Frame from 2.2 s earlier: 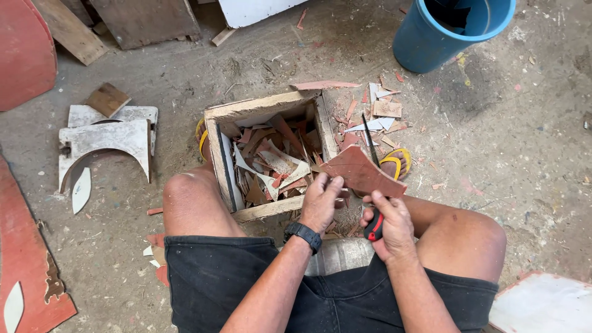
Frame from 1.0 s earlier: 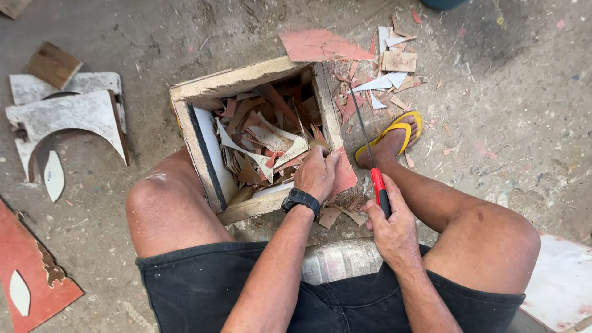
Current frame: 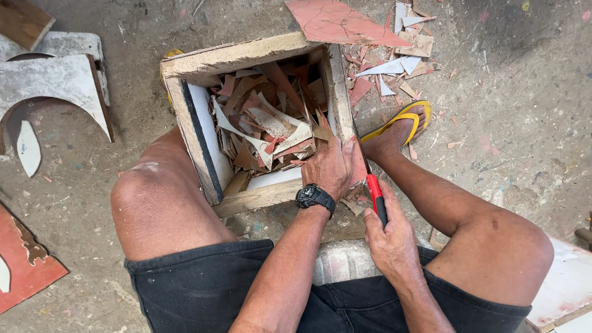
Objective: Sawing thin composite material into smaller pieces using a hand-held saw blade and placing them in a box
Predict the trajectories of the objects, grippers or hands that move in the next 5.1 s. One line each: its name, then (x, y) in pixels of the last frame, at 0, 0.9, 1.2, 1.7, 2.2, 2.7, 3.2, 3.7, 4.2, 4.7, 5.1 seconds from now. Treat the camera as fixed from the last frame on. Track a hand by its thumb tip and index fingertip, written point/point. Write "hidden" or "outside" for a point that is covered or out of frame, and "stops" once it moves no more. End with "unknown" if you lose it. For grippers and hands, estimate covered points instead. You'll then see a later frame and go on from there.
hand saw with red and black handle: (371, 175) (371, 178) (372, 179) (369, 178) (373, 184) (365, 155) (378, 140) (374, 184) (365, 169) (365, 162) (376, 139)
right hand: (368, 213)/(378, 180) (371, 214)/(382, 183) (371, 213)/(382, 184) (371, 211)/(379, 182) (374, 219)/(382, 188) (360, 177)/(367, 149) (377, 172)/(386, 145) (373, 218)/(379, 189) (366, 198)/(372, 170) (364, 190)/(368, 164) (375, 170)/(381, 145)

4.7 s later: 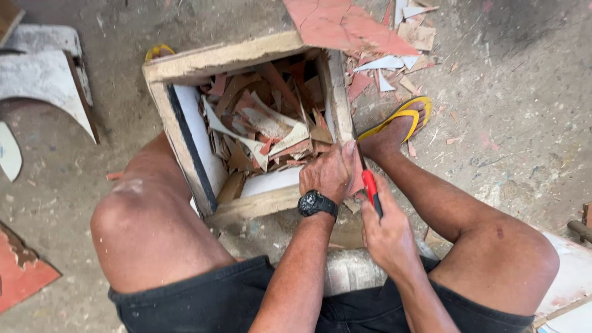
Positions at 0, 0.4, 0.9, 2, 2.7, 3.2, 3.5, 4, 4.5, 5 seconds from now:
hand saw with red and black handle: (366, 171) (377, 147) (373, 190) (366, 177) (362, 163) (362, 164) (372, 187) (359, 157) (369, 139) (374, 194)
right hand: (365, 202)/(369, 173) (376, 180)/(383, 152) (375, 226)/(382, 193) (366, 207)/(372, 176) (361, 188)/(368, 156) (362, 193)/(363, 160) (373, 223)/(380, 189) (356, 181)/(363, 152) (371, 168)/(374, 142) (375, 232)/(384, 198)

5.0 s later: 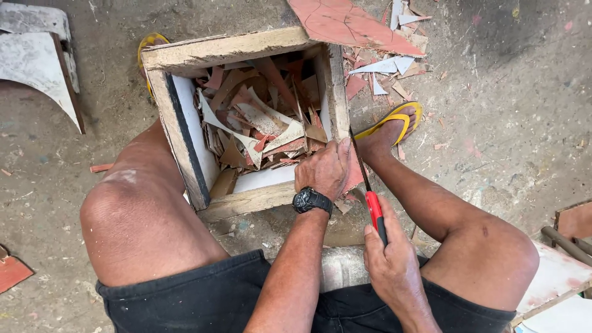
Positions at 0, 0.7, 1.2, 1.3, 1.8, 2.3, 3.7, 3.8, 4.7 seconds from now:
hand saw with red and black handle: (370, 191) (371, 203) (365, 177) (371, 200) (358, 162) (369, 196) (364, 176) (358, 154) (379, 211)
right hand: (370, 228)/(379, 195) (371, 243)/(381, 209) (363, 208)/(370, 175) (370, 234)/(375, 196) (353, 190)/(359, 159) (372, 235)/(377, 198) (365, 206)/(368, 174) (359, 181)/(358, 153) (381, 254)/(390, 215)

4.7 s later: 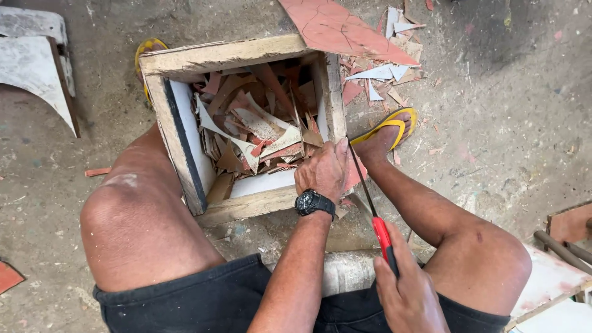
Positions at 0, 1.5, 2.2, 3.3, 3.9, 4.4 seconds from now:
hand saw with red and black handle: (376, 216) (365, 190) (354, 167) (353, 158) (355, 164) (356, 167)
right hand: (378, 259)/(386, 220) (366, 225)/(368, 190) (352, 192)/(359, 161) (353, 183)/(355, 152) (350, 188)/(358, 156) (352, 195)/(359, 164)

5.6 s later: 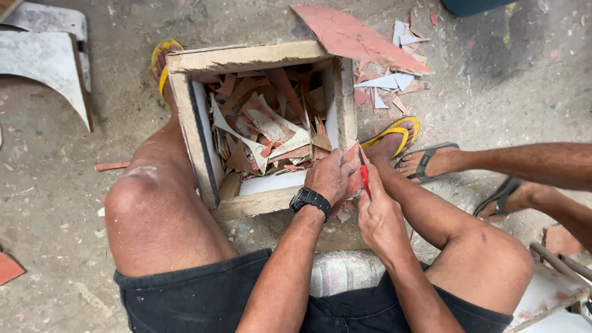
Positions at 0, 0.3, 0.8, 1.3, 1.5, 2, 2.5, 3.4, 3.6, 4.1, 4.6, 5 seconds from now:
hand saw with red and black handle: (364, 169) (378, 205) (363, 171) (365, 172) (365, 173) (364, 173) (386, 223) (372, 188) (386, 222) (373, 189) (361, 168) (382, 206)
right hand: (365, 194)/(368, 162) (380, 241)/(383, 206) (363, 196)/(369, 164) (367, 196)/(368, 164) (366, 200)/(371, 168) (367, 198)/(368, 160) (392, 260)/(396, 221) (376, 222)/(375, 188) (391, 256)/(395, 220) (377, 221)/(380, 188) (364, 190)/(366, 159) (387, 237)/(387, 206)

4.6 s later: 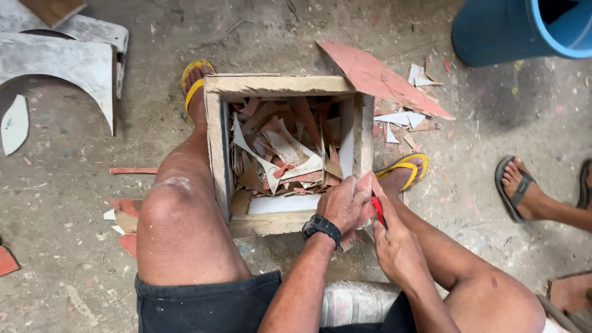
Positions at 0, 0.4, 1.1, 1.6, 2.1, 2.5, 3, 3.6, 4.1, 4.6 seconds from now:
hand saw with red and black handle: (375, 199) (393, 239) (400, 253) (376, 200) (396, 250) (403, 266) (385, 221) (381, 216) (393, 239) (381, 216)
right hand: (377, 221)/(380, 191) (397, 271)/(397, 240) (405, 287)/(408, 254) (379, 230)/(384, 200) (400, 285)/(403, 251) (412, 307)/(414, 270) (389, 254)/(397, 225) (382, 247)/(390, 218) (397, 271)/(396, 239) (381, 244)/(387, 214)

